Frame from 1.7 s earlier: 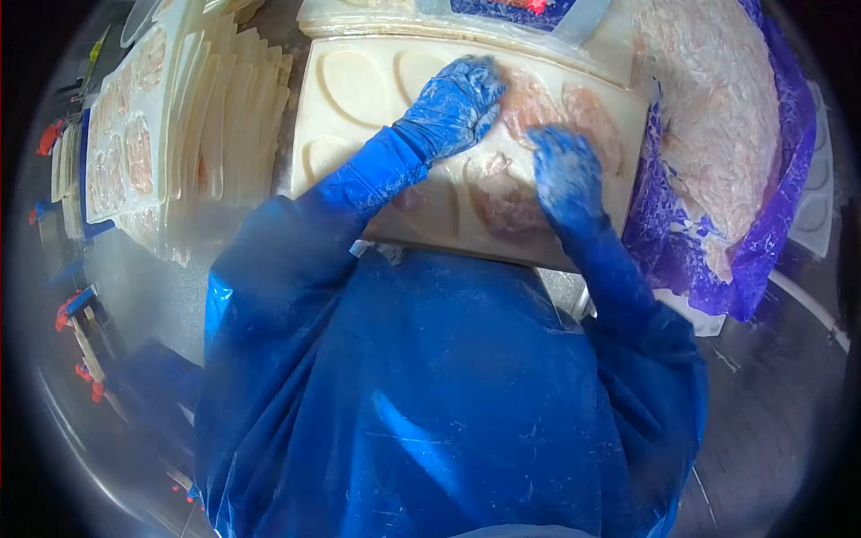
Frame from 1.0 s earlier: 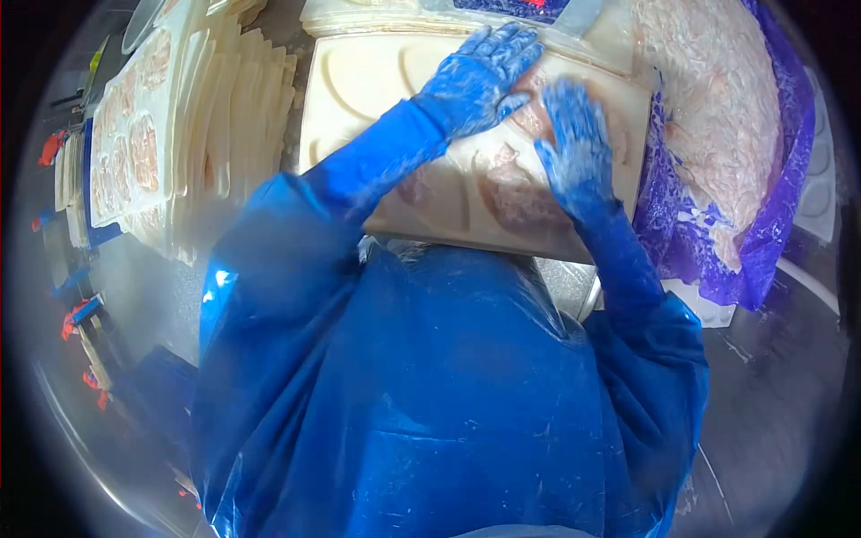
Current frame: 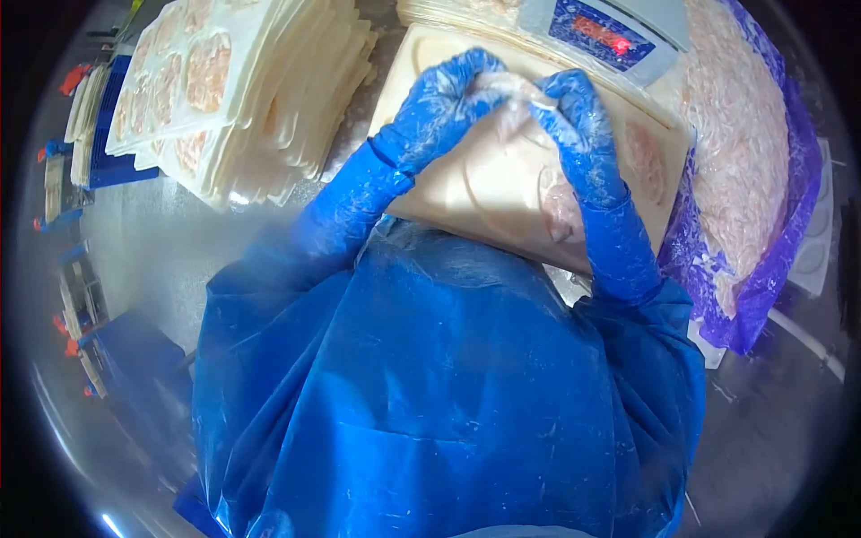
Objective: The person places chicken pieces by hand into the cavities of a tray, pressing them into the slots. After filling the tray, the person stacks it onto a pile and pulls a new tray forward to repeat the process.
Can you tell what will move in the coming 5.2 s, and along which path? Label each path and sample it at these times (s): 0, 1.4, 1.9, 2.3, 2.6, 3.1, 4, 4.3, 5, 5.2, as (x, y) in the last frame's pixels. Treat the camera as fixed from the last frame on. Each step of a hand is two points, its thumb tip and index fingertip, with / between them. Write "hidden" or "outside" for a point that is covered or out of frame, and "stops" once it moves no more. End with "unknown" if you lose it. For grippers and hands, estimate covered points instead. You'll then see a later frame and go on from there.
pale pink raw chicken piece: (511, 100) (533, 113) (519, 96) stops
pink raw chicken piece: (561, 210) (561, 210) (561, 210) (579, 220) (559, 206) (535, 203) (442, 78) (447, 81) hidden hidden
left hand: (501, 102)/(503, 86) (534, 118)/(539, 69) (563, 170)/(584, 141) (548, 208)/(564, 187) (520, 212)/(544, 200) (528, 195)/(532, 178) (404, 64)/(415, 50) (433, 52)/(430, 35) (501, 92)/(485, 44) (482, 68)/(474, 25)
right hand: (533, 109)/(534, 104) (596, 168)/(588, 160) (593, 216)/(607, 199) (617, 213)/(620, 206) (595, 209)/(605, 196) (536, 209)/(548, 190) (483, 97)/(464, 84) (484, 100)/(465, 88) (598, 184)/(589, 166) (626, 221)/(621, 201)

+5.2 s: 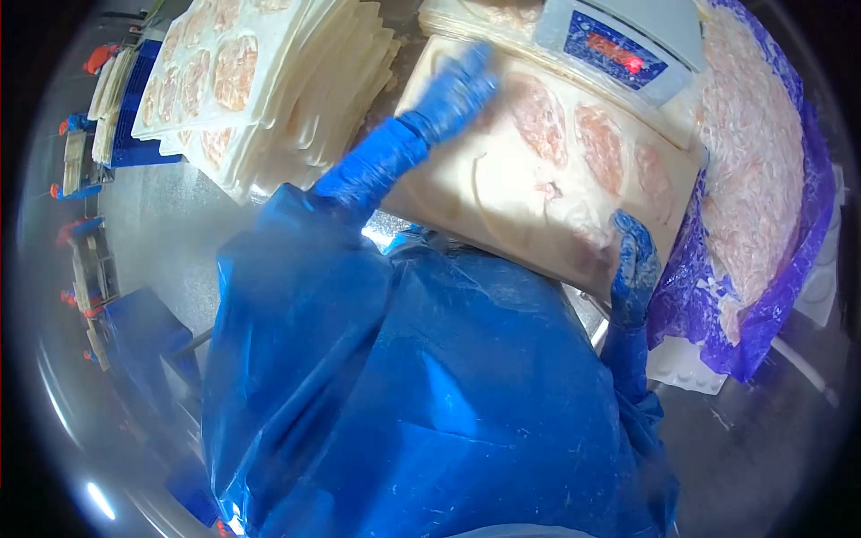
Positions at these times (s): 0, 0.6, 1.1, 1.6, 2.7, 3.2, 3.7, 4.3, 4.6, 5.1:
small chicken scrap: (596, 239) (596, 239) (609, 249) (570, 238) (618, 58) hidden hidden hidden hidden hidden
long pink raw chicken piece: hidden hidden hidden hidden hidden hidden hidden (739, 224) (691, 212) (675, 200)
pink and white raw chicken piece: hidden hidden hidden hidden hidden hidden hidden (727, 244) (576, 251) (576, 251)
left hand: (495, 83)/(489, 40) (503, 91)/(492, 48) (595, 248)/(599, 232) (552, 233)/(572, 218) (577, 40)/(578, 6) (523, 113)/(527, 72) (507, 101)/(512, 77) (504, 100)/(508, 81) (506, 104)/(510, 86) (588, 198)/(601, 185)
right hand: (628, 239)/(625, 219) (651, 269)/(651, 252) (619, 260)/(623, 249) (586, 273)/(584, 248) (615, 63)/(620, 30) (711, 207)/(713, 197) (737, 238)/(750, 216) (747, 229)/(738, 211) (629, 240)/(630, 216) (708, 212)/(709, 199)

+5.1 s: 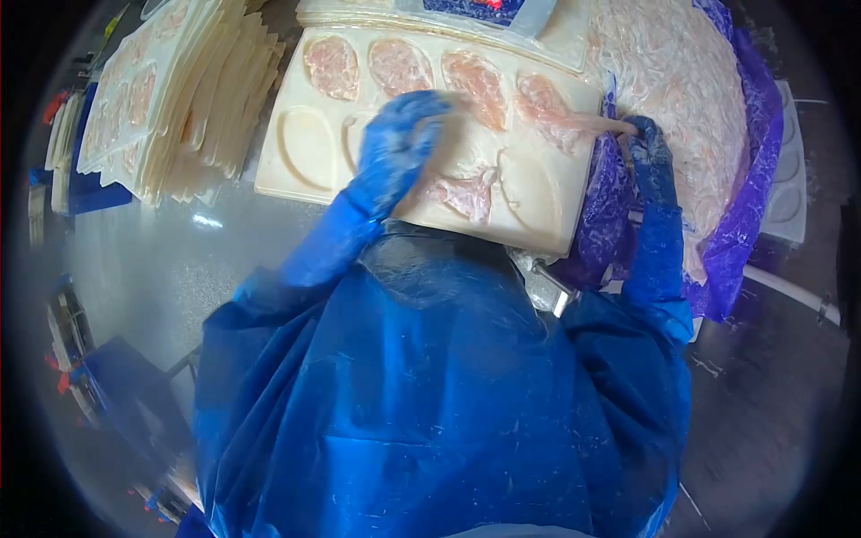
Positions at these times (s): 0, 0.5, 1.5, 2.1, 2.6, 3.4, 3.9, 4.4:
long pink raw chicken piece: (579, 126) (564, 126) (288, 159) (304, 155) (312, 144) (298, 136) stops
left hand: (449, 128)/(461, 112) (554, 129)/(553, 117) (258, 112)/(279, 120) (306, 116)/(307, 96) (285, 145)/(289, 117) (308, 208)/(313, 162) (302, 210)/(296, 161) (331, 155)/(331, 112)
right hand: (623, 132)/(622, 120) (572, 130)/(581, 106) (327, 129)/(317, 139) (320, 144)/(327, 140) (351, 143)/(361, 153) (361, 194)/(362, 176) (326, 203)/(314, 166) (371, 159)/(390, 120)

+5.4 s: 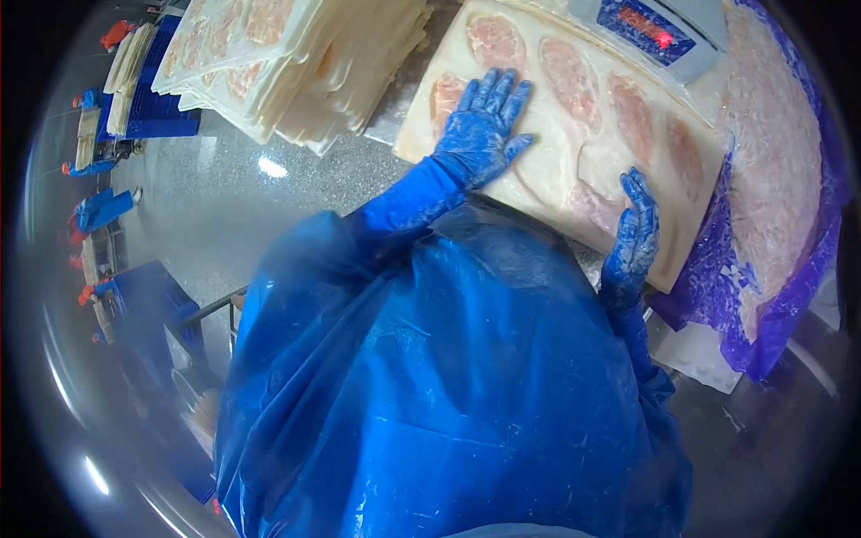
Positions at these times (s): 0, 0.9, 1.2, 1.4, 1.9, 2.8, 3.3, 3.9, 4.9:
pink and white raw chicken piece: (596, 208) (593, 166) (542, 161) (536, 148) (538, 155) hidden hidden (526, 143) (526, 143)
fatty pink raw chicken piece: hidden hidden hidden hidden hidden (733, 204) (712, 217) (655, 227) (651, 221)
left hand: (537, 137)/(528, 78) (585, 173)/(593, 158) (523, 224)/(536, 206) (517, 140)/(525, 126) (521, 153)/(542, 134) (591, 166)/(596, 116) (581, 158)/(593, 123) (644, 242)/(652, 209) (638, 200)/(654, 199)
right hand: (629, 211)/(632, 180) (606, 172)/(607, 152) (610, 147)/(599, 123) (547, 196)/(533, 172) (564, 185)/(555, 162) (738, 210)/(736, 201) (715, 232)/(721, 202) (659, 244)/(669, 226) (675, 245)/(682, 227)

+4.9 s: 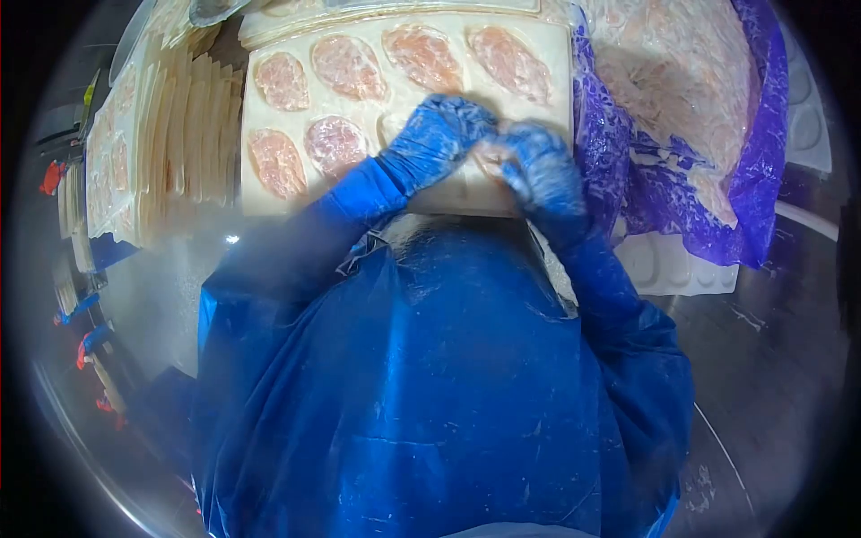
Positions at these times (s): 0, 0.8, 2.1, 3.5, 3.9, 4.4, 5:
light pink raw chicken piece: hidden hidden hidden (389, 164) (409, 169) (399, 159) (415, 163)
left hand: (470, 137)/(491, 126) (474, 157)/(486, 138) (509, 201)/(538, 157) (397, 140)/(410, 123) (410, 152)/(410, 129) (419, 186)/(413, 170) (422, 150)/(419, 139)
right hand: (528, 164)/(527, 139) (505, 167)/(510, 147) (644, 75)/(645, 73) (434, 182)/(421, 154) (457, 203)/(457, 183) (448, 139)/(436, 130) (464, 158)/(455, 141)

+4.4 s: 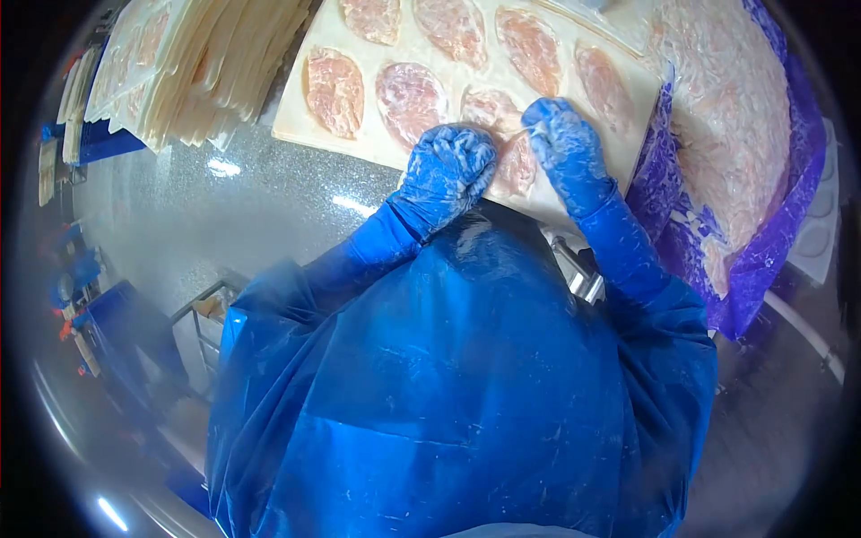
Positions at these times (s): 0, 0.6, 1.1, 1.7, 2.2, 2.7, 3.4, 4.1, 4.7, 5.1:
light pink raw chicken piece: (502, 137) (505, 147) (512, 140) (518, 140) (532, 128) stops
left hand: (489, 169)/(489, 151) (501, 135)/(503, 124) (513, 147)/(517, 133) (516, 146)/(522, 114) (555, 206)/(574, 150) (560, 183)/(585, 145) (575, 169)/(595, 116) (603, 109)/(619, 69) (630, 119)/(648, 77) (624, 165)/(646, 124)
right hand: (533, 135)/(526, 122) (532, 157)/(529, 138) (521, 170)/(521, 150) (593, 219)/(592, 209) (619, 205)/(622, 183) (583, 215)/(590, 179) (590, 215)/(613, 186) (601, 134)/(627, 97) (643, 220)/(658, 189) (638, 238)/(651, 213)

